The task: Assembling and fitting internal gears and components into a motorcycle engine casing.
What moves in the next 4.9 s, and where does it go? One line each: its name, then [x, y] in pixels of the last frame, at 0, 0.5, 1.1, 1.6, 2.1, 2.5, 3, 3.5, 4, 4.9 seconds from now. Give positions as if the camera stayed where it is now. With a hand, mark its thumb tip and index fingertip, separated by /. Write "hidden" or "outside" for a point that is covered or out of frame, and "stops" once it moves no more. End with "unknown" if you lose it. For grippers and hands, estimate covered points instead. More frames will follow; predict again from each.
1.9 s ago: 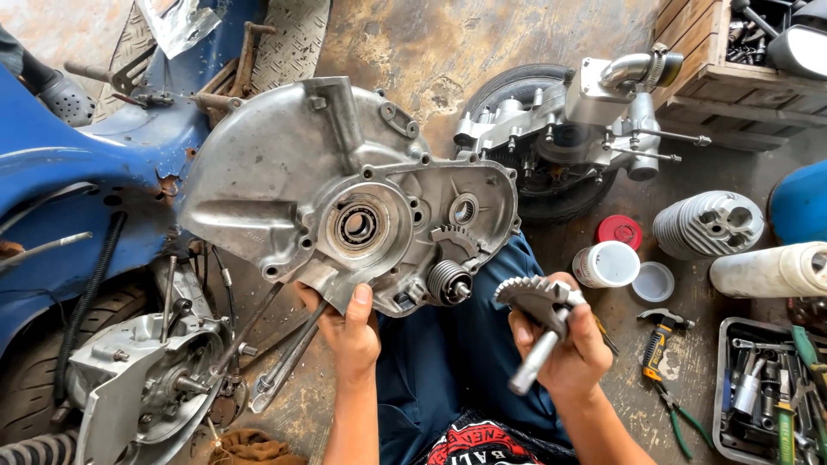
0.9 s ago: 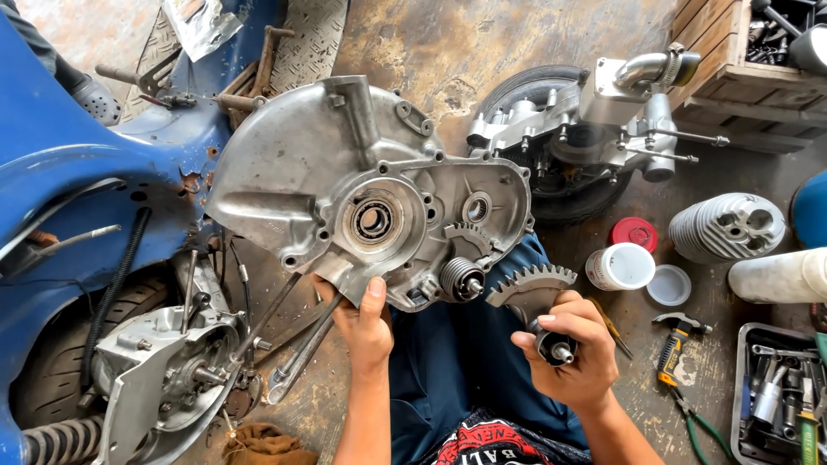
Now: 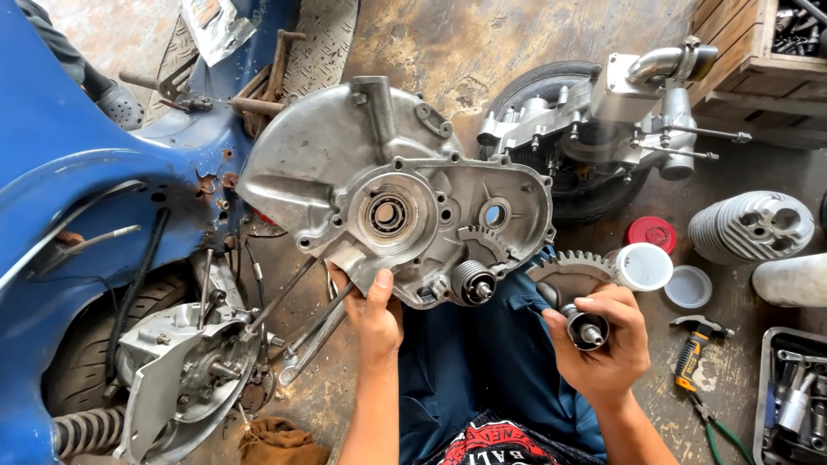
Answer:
silver engine casing half: [388, 198] [388, 197] [386, 199] [386, 197] [382, 199] [382, 198] [382, 196] [384, 196] [433, 226] [440, 242]
toothed quadrant gear with splined shaft: [578, 292] [578, 290] [577, 277] [592, 271] [640, 270] [636, 264] [610, 260] [616, 272] [626, 281] [589, 285]
dark coiled return spring: [473, 282] [473, 281] [470, 282] [471, 280] [468, 279] [468, 278] [468, 277] [469, 277] [477, 326] [476, 325]
left hand: [387, 281]/[342, 241] [385, 278]/[344, 236] [380, 278]/[347, 239] [382, 276]/[342, 235] [379, 267]/[325, 247] [378, 270]/[329, 243] [377, 270]/[328, 244] [373, 268]/[328, 238] [384, 276]/[376, 240] [383, 260]/[381, 255]
right hand: [549, 314]/[584, 302] [550, 314]/[584, 300] [555, 302]/[583, 285] [572, 294]/[600, 277] [681, 272]/[668, 273] [689, 269]/[664, 266] [638, 266]/[636, 256] [643, 291]/[639, 274] [666, 315]/[644, 289] [637, 318]/[619, 297]

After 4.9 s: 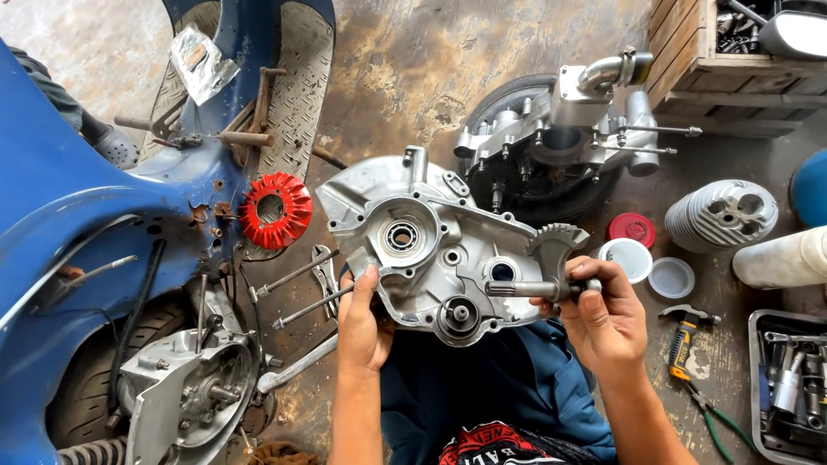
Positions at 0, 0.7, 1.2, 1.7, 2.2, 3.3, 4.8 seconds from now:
silver engine casing half: [420, 242] [414, 245] [415, 237] [420, 240] [421, 242] [418, 243] [407, 214]
toothed quadrant gear with splined shaft: [556, 269] [558, 254] [550, 244] [545, 253] [521, 263] [521, 267] hidden
dark coiled return spring: [459, 316] [443, 332] [445, 312] [446, 312] [449, 317] [448, 324] [450, 300]
left hand: [367, 262]/[366, 258] [357, 273]/[367, 252] [358, 261]/[370, 244] [362, 255]/[366, 251] [362, 259]/[365, 251] [360, 264]/[362, 252] [355, 249]/[350, 233]
right hand: [599, 294]/[583, 277] [589, 288]/[580, 261] [540, 296]/[563, 278] [533, 292]/[555, 272] [517, 293]/[532, 277] [513, 290]/[524, 280] [561, 251]/[571, 246]

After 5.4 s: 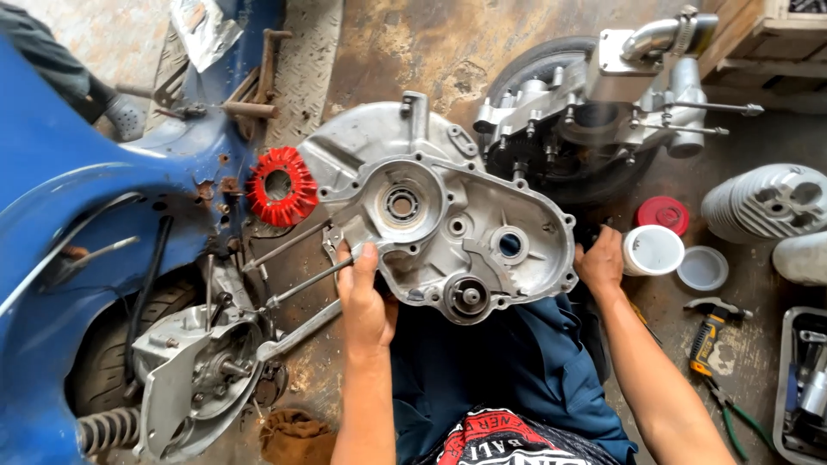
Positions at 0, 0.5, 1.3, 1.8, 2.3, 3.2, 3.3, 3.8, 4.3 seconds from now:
silver engine casing half: [420, 209] [417, 206] [416, 211] [416, 213] [419, 211] [383, 191] [373, 188] [376, 189] [382, 181]
dark coiled return spring: [468, 297] [460, 296] [441, 302] [440, 299] [455, 306] [498, 329] [491, 329] [474, 312] [506, 324]
left hand: [367, 244]/[359, 227] [369, 247]/[367, 219] [369, 233]/[371, 225] [370, 230]/[373, 223] [375, 242]/[371, 227] [377, 287]/[334, 250] [375, 296]/[323, 261] [391, 306]/[336, 274] [365, 281]/[328, 243]
right hand: [577, 245]/[601, 227] [632, 211]/[632, 204] [424, 303]/[460, 288] [425, 300]/[459, 276] [447, 316]/[455, 267] [474, 326]/[487, 277] [472, 318]/[480, 277] [465, 306]/[465, 270] [495, 337]/[507, 289]

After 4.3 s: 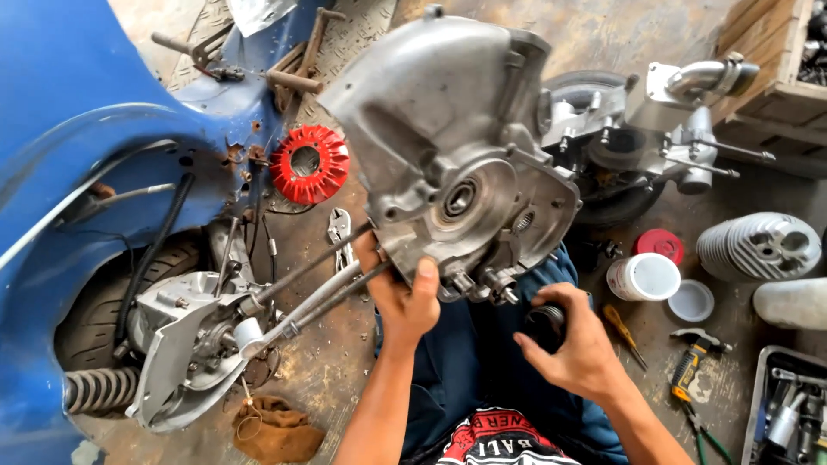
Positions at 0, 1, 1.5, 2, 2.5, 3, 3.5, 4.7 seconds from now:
silver engine casing half: [459, 168] [450, 173] [452, 174] [462, 168] [472, 162] [469, 167] [463, 171] [481, 158]
dark coiled return spring: [545, 325] [533, 325] [539, 325] [618, 258] [590, 268] [590, 266] [590, 262] hidden
left hand: [427, 263]/[391, 222] [422, 260]/[387, 217] [424, 257]/[389, 216] [435, 250]/[395, 212] [451, 248]/[410, 211] [450, 248]/[404, 213] [451, 253]/[402, 220] [458, 287]/[393, 259]
right hand: [525, 339]/[544, 293] [518, 342]/[531, 291] [526, 340]/[533, 300] [634, 255]/[629, 245] [578, 270]/[592, 264] [603, 249]/[602, 241] [499, 276]/[509, 266] [498, 237]/[495, 242]

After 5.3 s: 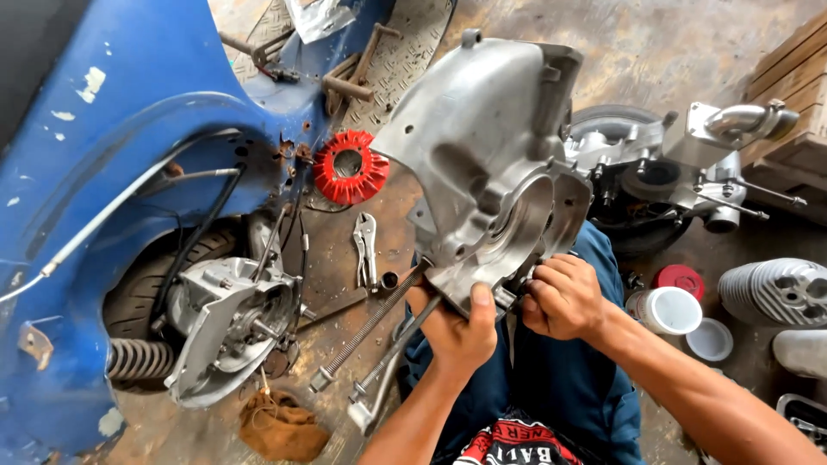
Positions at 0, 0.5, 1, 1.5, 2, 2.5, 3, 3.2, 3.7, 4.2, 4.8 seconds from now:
silver engine casing half: [498, 181] [486, 181] [537, 181] [528, 160] [514, 181] [497, 179] [494, 191] [475, 188] [501, 206] [515, 205] [494, 201]
left hand: [481, 291]/[442, 260] [506, 285]/[448, 250] [528, 283]/[485, 203] [526, 253]/[537, 228] [536, 286]/[541, 255] [515, 289]/[513, 275] [505, 292]/[508, 231] [475, 291]/[470, 239] [504, 316]/[483, 265] [515, 315]/[499, 249] [501, 310]/[482, 258]
right hand: [524, 303]/[527, 286] [542, 304]/[540, 289] [587, 302]/[575, 290] [578, 254]/[572, 271] [577, 263]/[569, 262] [559, 265]/[563, 269] [553, 282]/[557, 279] [589, 292]/[581, 260] [579, 315]/[582, 272] [602, 305]/[580, 270] [582, 302]/[577, 264]

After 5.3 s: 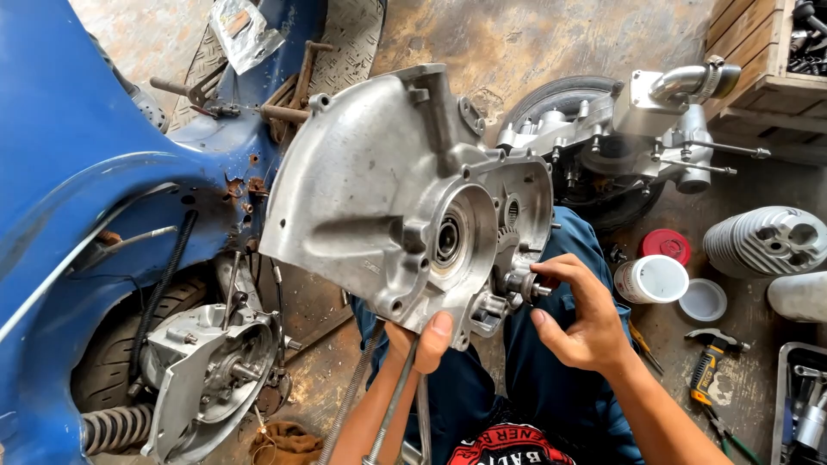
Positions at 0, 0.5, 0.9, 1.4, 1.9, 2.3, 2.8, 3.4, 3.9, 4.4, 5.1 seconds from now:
silver engine casing half: [420, 217] [421, 200] [424, 185] [419, 196] [424, 214] [434, 240] [456, 248] [429, 236] [416, 224] [421, 219] [431, 195]
left hand: [442, 322]/[438, 288] [446, 301]/[406, 263] [429, 288]/[430, 284] [430, 296]/[427, 294] [465, 350]/[458, 293] [501, 394]/[480, 295] [536, 391]/[490, 293] [504, 348]/[456, 277] [506, 303]/[448, 251] [523, 244]/[399, 204] [547, 253]/[429, 192]
right hand: [529, 309]/[530, 266] [517, 289]/[519, 253] [523, 297]/[518, 264] [518, 274]/[517, 268] [536, 264]/[536, 270] [545, 273]/[537, 278] [590, 273]/[550, 267] [587, 293]/[547, 254] [526, 302]/[572, 225] [532, 279]/[563, 210] [511, 278]/[549, 210]

